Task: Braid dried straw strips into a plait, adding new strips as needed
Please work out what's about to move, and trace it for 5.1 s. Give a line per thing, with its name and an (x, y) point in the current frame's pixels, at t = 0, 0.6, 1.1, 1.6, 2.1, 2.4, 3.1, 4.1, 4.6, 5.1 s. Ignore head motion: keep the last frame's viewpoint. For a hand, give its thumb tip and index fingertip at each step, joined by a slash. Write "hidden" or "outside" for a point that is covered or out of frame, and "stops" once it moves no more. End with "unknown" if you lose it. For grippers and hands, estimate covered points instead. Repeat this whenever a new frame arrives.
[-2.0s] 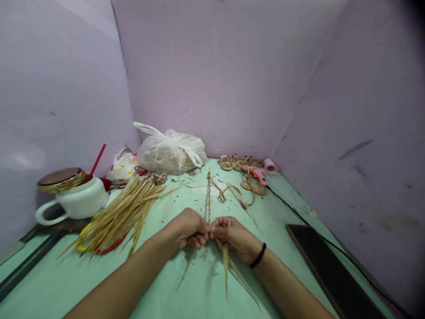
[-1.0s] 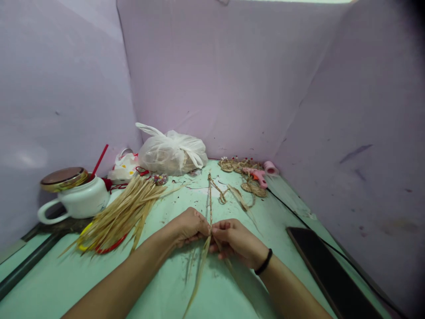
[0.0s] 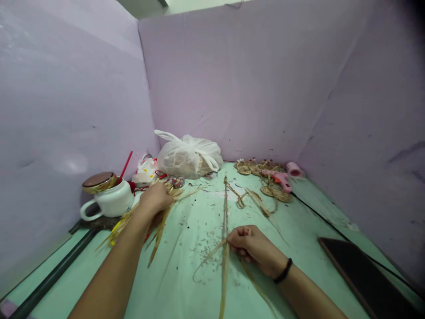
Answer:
single dried straw strip: hidden (193, 189) (213, 226) (215, 236) (207, 274) (205, 272) (224, 275) (240, 279) (258, 278) (256, 282)

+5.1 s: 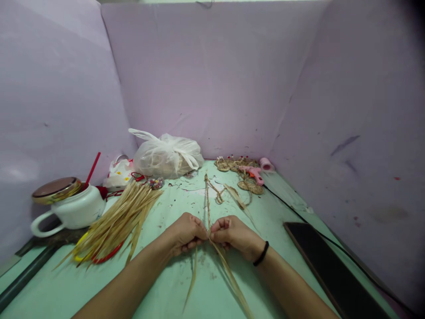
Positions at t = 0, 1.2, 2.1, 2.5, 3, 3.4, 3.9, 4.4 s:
left hand: (206, 238)/(205, 239) (208, 241)/(208, 244) (208, 243)/(209, 245) (204, 242)/(206, 246) (197, 243)/(199, 247) (209, 263)/(214, 259) (207, 242)/(208, 245) (203, 245)/(200, 244)
right hand: (213, 239)/(212, 236) (232, 256)/(237, 262) (233, 271)/(239, 276) (200, 235)/(203, 240) (205, 239)/(208, 243) (206, 239)/(208, 240) (206, 240)/(207, 240) (211, 250)/(209, 258)

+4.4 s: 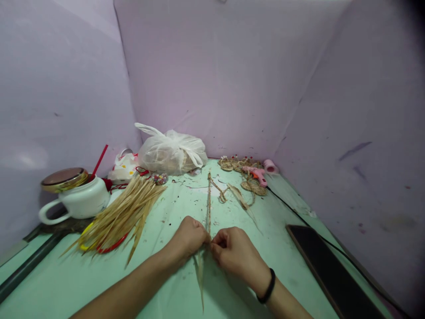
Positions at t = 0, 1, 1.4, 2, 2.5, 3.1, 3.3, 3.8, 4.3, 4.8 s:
left hand: (206, 241)/(203, 241) (208, 239)/(209, 241) (205, 238)/(209, 246) (210, 247)/(208, 257) (214, 235)/(213, 242) (208, 243)/(208, 245) (207, 243)/(209, 245) (208, 243)/(209, 246) (208, 242)/(207, 246) (210, 240)/(208, 242)
right hand: (214, 247)/(212, 254) (212, 232)/(209, 239) (209, 238)/(213, 241) (211, 237)/(213, 242) (210, 238)/(214, 240) (216, 242)/(216, 248) (216, 234)/(217, 246) (214, 241)/(221, 249) (210, 258)/(205, 258) (222, 233)/(218, 235)

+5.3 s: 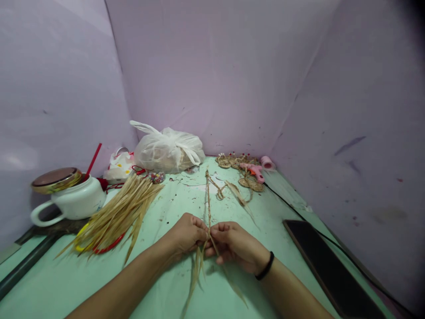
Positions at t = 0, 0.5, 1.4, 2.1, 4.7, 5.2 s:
right hand: (209, 233)/(208, 239) (212, 238)/(213, 238) (206, 236)/(210, 238) (213, 250)/(210, 257) unknown

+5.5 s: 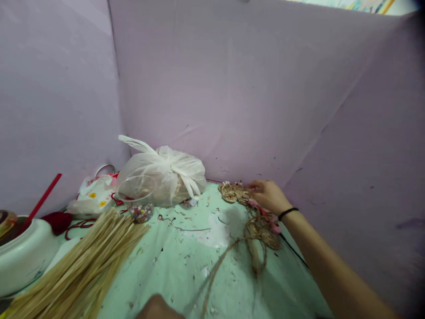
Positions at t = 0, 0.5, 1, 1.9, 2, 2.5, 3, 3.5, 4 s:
braided straw plait: (229, 248) (186, 232) (204, 220) (220, 225) (216, 228) (205, 226) (204, 226) (206, 227) (207, 219)
right hand: (249, 192)/(246, 191) (212, 254)/(209, 253) (211, 222)/(211, 234) (225, 218)/(221, 225) (225, 223)/(222, 228) (208, 232)/(211, 232) (206, 226)/(204, 231) (207, 230)/(207, 236) (214, 213)/(212, 219)

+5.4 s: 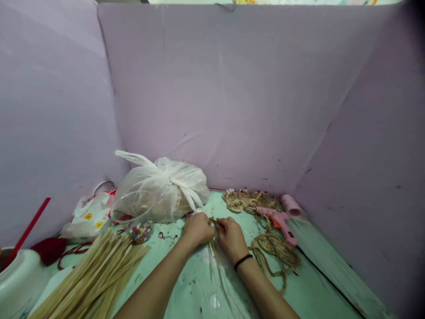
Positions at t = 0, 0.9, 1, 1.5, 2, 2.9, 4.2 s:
right hand: (219, 224)/(214, 224) (233, 234)/(226, 232) (235, 227)/(227, 222) (215, 230)/(213, 230) (216, 232)/(216, 232) stops

